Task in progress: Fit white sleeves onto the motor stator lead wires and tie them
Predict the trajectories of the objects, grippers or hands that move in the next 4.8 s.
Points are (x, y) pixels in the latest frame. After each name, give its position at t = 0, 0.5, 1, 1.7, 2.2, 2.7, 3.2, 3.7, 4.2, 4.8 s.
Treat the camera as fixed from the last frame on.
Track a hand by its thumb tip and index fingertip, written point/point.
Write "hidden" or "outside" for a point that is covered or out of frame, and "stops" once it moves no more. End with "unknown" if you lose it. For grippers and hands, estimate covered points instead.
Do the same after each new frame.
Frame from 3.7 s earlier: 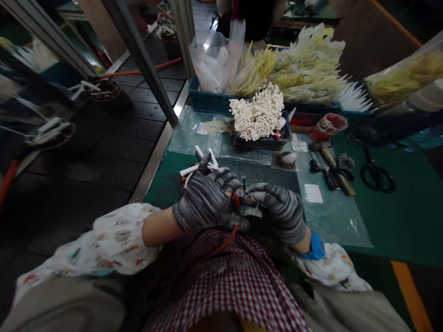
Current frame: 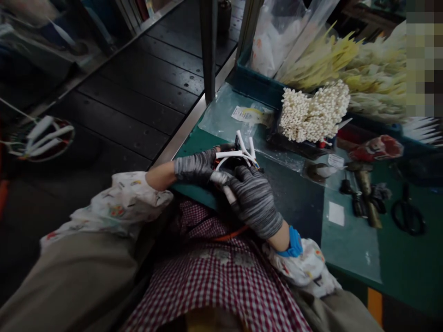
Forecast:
motor stator with orange cable: (232, 168) (242, 195) (244, 198) (245, 197) (254, 196) (258, 194) (259, 184) (242, 169) stops
left hand: (225, 175)/(241, 151) (231, 217)/(249, 176) unknown
right hand: (219, 185)/(217, 176) (224, 213)/(214, 204) (246, 219)/(242, 211) (245, 211)/(264, 186) (259, 215)/(257, 202) (260, 212)/(254, 203) (257, 192)/(257, 175) (252, 170)/(243, 169) (250, 177)/(245, 174) (319, 143)/(327, 143)

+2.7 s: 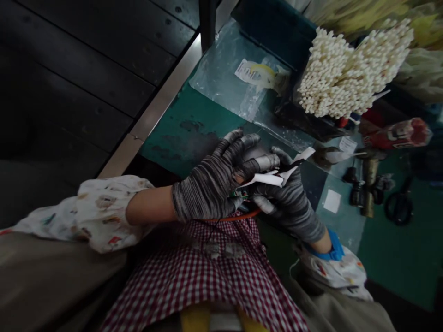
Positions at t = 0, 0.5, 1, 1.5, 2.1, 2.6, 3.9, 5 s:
motor stator with orange cable: (255, 177) (258, 166) (240, 145) (236, 145) (239, 146) (240, 146) (241, 149) (236, 147)
white cable tie: hidden hidden hidden hidden (362, 126) (344, 213) hidden hidden
left hand: (251, 195)/(272, 163) (252, 179)/(273, 144) unknown
right hand: (254, 196)/(249, 186) (255, 174)/(257, 155) (252, 148)/(241, 145) (248, 156)/(243, 152) (339, 121)/(349, 121) (369, 175)/(362, 177) (257, 146)/(245, 150) unknown

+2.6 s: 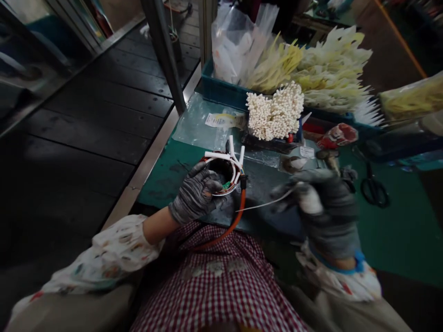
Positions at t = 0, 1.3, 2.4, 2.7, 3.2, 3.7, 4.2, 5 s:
white cable tie: (267, 203) hidden hidden (233, 177) (243, 161) stops
white cable tie: hidden hidden hidden hidden hidden hidden (260, 197) (228, 194)
left hand: (222, 194)/(221, 189) (228, 192)/(227, 187) (225, 192)/(223, 187) (212, 192)/(217, 187) (192, 177)/(206, 183) (211, 192)/(205, 183) (216, 195)/(208, 185) (216, 195)/(210, 185)
right hand: (298, 175)/(298, 177) (228, 172)/(223, 177) unknown

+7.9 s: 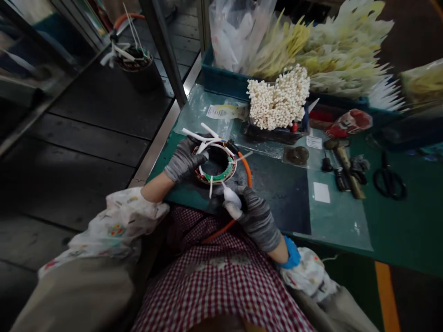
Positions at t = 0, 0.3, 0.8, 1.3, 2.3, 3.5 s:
motor stator with orange cable: (217, 163) (217, 181) (218, 183) (235, 183) (257, 173) (246, 170)
small white glue bottle: (232, 196) (235, 212) (236, 210) (257, 205) (271, 192) (300, 153)
left hand: (214, 155)/(216, 140) (210, 190)/(216, 163) (214, 199)/(218, 179) (237, 182)/(245, 165) (267, 151)/(255, 152) (233, 180)/(239, 145)
right hand: (228, 201)/(229, 191) (230, 217)/(229, 198) (228, 211)/(225, 204) (250, 202)/(245, 198) (266, 186)/(264, 183) (250, 189)/(252, 193)

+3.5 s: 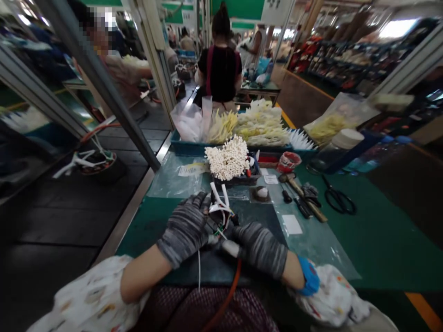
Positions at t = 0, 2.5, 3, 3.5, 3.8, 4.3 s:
right hand: (225, 241)/(230, 245) (201, 261)/(199, 257) (230, 226)/(223, 225) (252, 210)/(248, 209) (263, 195)/(267, 190) (266, 188)/(269, 189)

